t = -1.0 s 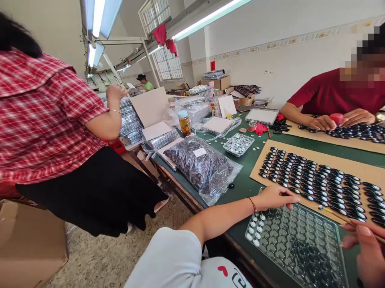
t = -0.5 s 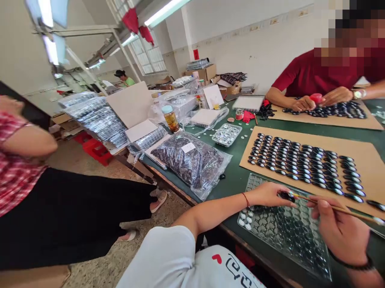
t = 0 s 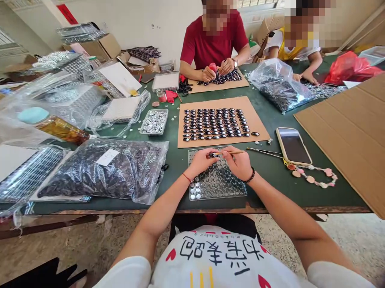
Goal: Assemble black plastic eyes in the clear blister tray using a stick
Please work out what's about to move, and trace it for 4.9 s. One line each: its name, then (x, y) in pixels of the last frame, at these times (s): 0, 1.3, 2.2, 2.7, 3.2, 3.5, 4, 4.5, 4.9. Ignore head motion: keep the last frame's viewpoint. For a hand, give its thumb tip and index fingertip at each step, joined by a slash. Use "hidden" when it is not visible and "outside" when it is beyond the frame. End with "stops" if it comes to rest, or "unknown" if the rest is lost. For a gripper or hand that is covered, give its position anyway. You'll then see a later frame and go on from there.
thin wooden stick: (232, 153) (236, 148) (261, 112) (259, 119) (239, 132) (203, 162) (225, 143) (229, 144) (237, 140)
black oval plastic eye: (212, 155) (210, 153) (255, 120) (254, 127) (253, 130) stops
black oval plastic eye: hidden hidden (194, 148) (194, 141) (187, 143) (192, 145) (200, 147) (204, 157) hidden
left hand: (219, 159)/(219, 153) (218, 154)/(218, 151) (200, 145)/(198, 137) (192, 144)/(193, 139) (186, 139)/(187, 139) (194, 138)/(195, 140) (210, 147)/(208, 145) (213, 159)/(212, 158) (197, 141)/(200, 141)
right hand: (225, 152)/(221, 155) (229, 146)/(224, 151) (249, 123)/(248, 122) (254, 127)/(254, 127) (225, 133)/(219, 144) (196, 167)/(200, 172) (221, 142)/(218, 146) (223, 140)/(220, 145) (237, 136)/(231, 140)

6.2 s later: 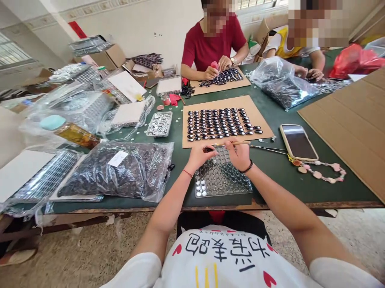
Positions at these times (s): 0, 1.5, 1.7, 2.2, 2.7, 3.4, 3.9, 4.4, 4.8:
thin wooden stick: (232, 144) (221, 138) (252, 105) (258, 115) (228, 125) (225, 150) (226, 150) (229, 142) (234, 138)
black oval plastic eye: (208, 150) (212, 150) (246, 116) (254, 123) stops
left hand: (218, 152)/(214, 150) (220, 154)/(221, 145) (215, 150)/(215, 141) (211, 149)/(211, 147) (206, 142)/(207, 141) (217, 157)/(217, 158) (211, 150)/(210, 154) (214, 147)/(215, 143) (177, 131)/(179, 130)
right hand: (227, 141)/(224, 145) (217, 148)/(216, 144) (244, 121)/(244, 119) (256, 121)/(256, 121) (224, 128)/(224, 138) (216, 155)/(216, 157) (217, 152)/(218, 154) (224, 140)/(221, 144) (231, 134)/(226, 140)

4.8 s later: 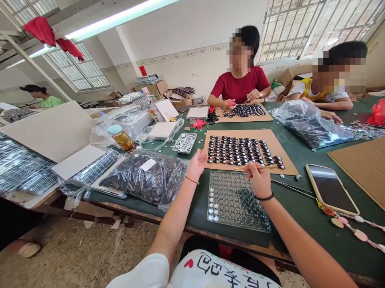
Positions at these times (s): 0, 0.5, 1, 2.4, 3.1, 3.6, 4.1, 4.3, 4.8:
thin wooden stick: (256, 167) (248, 172) (252, 171) (255, 170) (258, 169) (260, 165) (250, 169) (251, 171) (248, 173)
handful of black plastic ovals: hidden hidden (189, 180) (188, 173) (196, 171) (220, 177) (224, 178) hidden hidden
black oval plastic eye: hidden hidden hidden hidden hidden (228, 165) (228, 172) stops
left hand: (202, 150)/(204, 150) (194, 183)/(194, 174) (185, 182)/(187, 177) (188, 177)/(185, 176) (196, 157)/(199, 159) (225, 165)/(227, 165) (234, 174)/(233, 175) (236, 178)/(235, 173) (237, 179)/(236, 174)
right hand: (252, 163)/(247, 167) (248, 167)/(244, 172) (248, 165)/(244, 172) (246, 168)/(243, 173) (247, 166)/(244, 172) (252, 162)/(249, 167) (250, 165)/(245, 170) (245, 169)/(242, 174) (241, 172)/(240, 177)

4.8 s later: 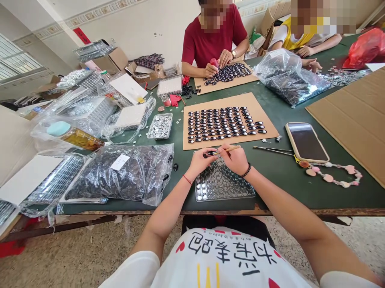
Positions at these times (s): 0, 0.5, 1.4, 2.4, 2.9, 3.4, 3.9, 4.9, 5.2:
thin wooden stick: (229, 149) (226, 149) (221, 145) (291, 102) (260, 106) (269, 98) (218, 148) (225, 145) (228, 149)
handful of black plastic ovals: hidden hidden (207, 162) (187, 154) (189, 155) (193, 158) (195, 158) (200, 158) hidden
black oval plastic eye: (210, 154) (210, 153) (212, 148) (274, 113) (257, 115) (263, 110) (256, 120) stops
left hand: (219, 157)/(217, 151) (216, 153)/(218, 151) (215, 149)/(216, 147) (192, 146)/(189, 140) (191, 144)/(192, 138) (194, 141)/(197, 139) unknown
right hand: (220, 149)/(221, 154) (218, 149)/(219, 154) (213, 150)/(213, 146) (275, 115)/(277, 114) (258, 115)/(257, 115) (266, 105)/(263, 108) (210, 149)/(210, 157) (217, 146)/(216, 148) (220, 149)/(222, 149)

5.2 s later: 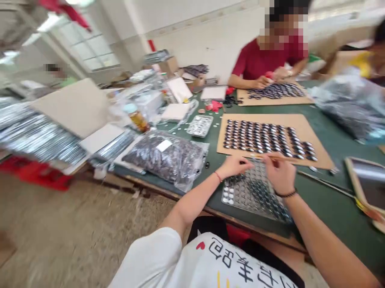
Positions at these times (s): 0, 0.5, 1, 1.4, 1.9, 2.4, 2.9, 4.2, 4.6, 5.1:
thin wooden stick: (271, 158) (267, 162) (263, 165) (263, 163) (270, 153) (272, 148) (287, 145) (267, 156) (267, 155) (272, 157)
handful of black plastic ovals: hidden hidden hidden hidden hidden (236, 158) (217, 141) hidden hidden hidden
black oval plastic eye: hidden hidden hidden hidden hidden hidden (250, 166) (246, 156) (244, 155) (247, 159)
left hand: (253, 166)/(251, 167) (260, 182)/(259, 177) unknown

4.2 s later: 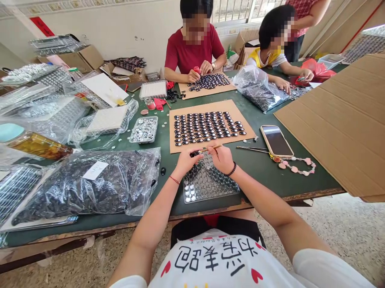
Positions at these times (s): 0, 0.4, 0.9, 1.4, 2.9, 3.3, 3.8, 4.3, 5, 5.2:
thin wooden stick: (211, 148) (211, 148) (217, 147) (206, 148) hidden (202, 151) (195, 166) (208, 149) (215, 145) (214, 144)
black oval plastic eye: (195, 154) (194, 153) (197, 155) (197, 157) (192, 165) (192, 165) hidden hidden hidden hidden
left hand: (204, 155)/(203, 150) (202, 154)/(202, 150) (205, 155)/(206, 152) (206, 158)/(201, 152) (182, 144)/(183, 145) (176, 140)/(177, 141) (176, 139)/(179, 143) (197, 153)/(199, 148) (200, 154)/(202, 157) (199, 154)/(202, 158)
right hand: (210, 148)/(207, 151) (207, 150)/(204, 153) (215, 136)/(213, 146) (203, 155)/(200, 152) unknown

